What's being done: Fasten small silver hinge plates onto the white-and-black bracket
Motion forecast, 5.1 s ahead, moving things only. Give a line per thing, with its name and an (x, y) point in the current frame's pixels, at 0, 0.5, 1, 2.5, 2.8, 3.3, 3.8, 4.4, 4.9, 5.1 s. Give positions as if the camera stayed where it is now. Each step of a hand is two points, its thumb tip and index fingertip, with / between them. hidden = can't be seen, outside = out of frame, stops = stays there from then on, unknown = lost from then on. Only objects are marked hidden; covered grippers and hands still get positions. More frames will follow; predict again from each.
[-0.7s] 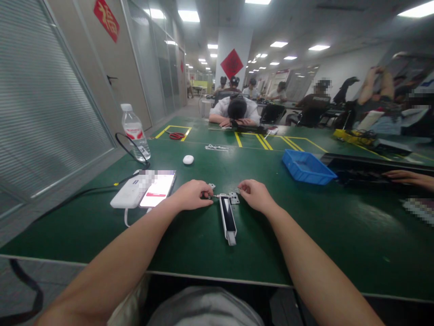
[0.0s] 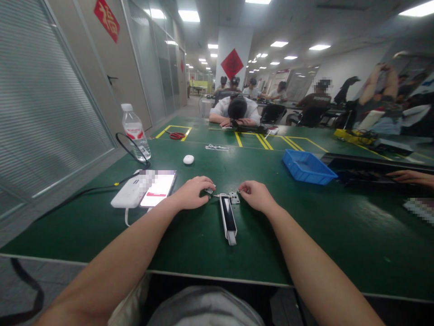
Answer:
left hand: (206, 197)/(216, 192) (207, 198)/(214, 194) (204, 196)/(205, 196) (209, 194)/(216, 188) (209, 196)/(215, 189) (206, 194)/(215, 190) (208, 195)/(213, 193) (209, 195)/(214, 193) (213, 200)/(216, 195) (214, 200)/(216, 196)

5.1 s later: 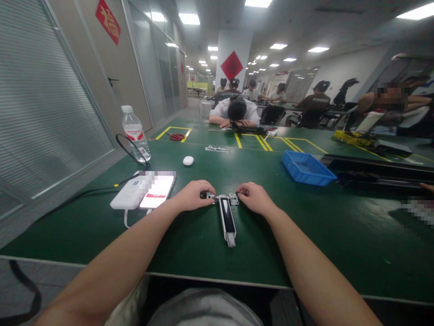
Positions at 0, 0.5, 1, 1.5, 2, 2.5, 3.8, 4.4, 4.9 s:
right hand: (240, 195)/(237, 194) (241, 195)/(237, 194) (240, 196)/(237, 194) (239, 197)/(237, 194) (239, 197)/(237, 194) (240, 196)/(237, 195) (235, 199)/(231, 198) stops

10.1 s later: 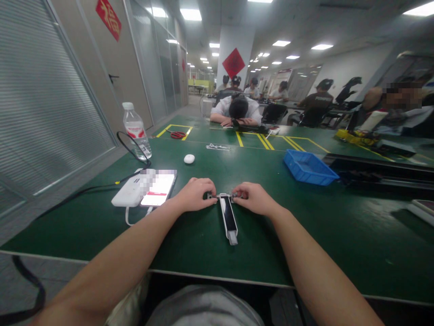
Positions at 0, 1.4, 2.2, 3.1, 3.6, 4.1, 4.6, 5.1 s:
right hand: (235, 200)/(232, 196) (235, 197)/(231, 194) (246, 195)/(241, 193) (242, 198)/(238, 197) (238, 196)/(239, 197) (235, 194)/(235, 198) stops

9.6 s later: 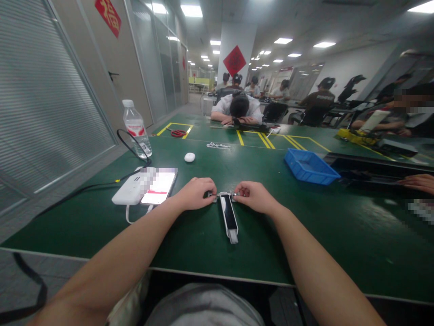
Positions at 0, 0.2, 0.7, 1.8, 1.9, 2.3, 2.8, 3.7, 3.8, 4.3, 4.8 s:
left hand: (214, 197)/(215, 197) (214, 197)/(215, 197) (214, 197)/(215, 197) (214, 197)/(215, 197) (214, 197)/(215, 197) (215, 197)/(215, 197) (214, 198)/(215, 197) (215, 198)/(215, 197) (214, 198)/(215, 197) (205, 194)/(208, 192) (204, 192)/(207, 192)
right hand: (235, 198)/(236, 196) (235, 198)/(236, 196) (235, 198)/(235, 196) (234, 196)/(235, 196) (235, 195)/(235, 196) (236, 190)/(237, 194) (236, 187)/(236, 197) (235, 187)/(236, 197) (235, 188)/(236, 197) (235, 191)/(234, 196) (235, 194)/(233, 197)

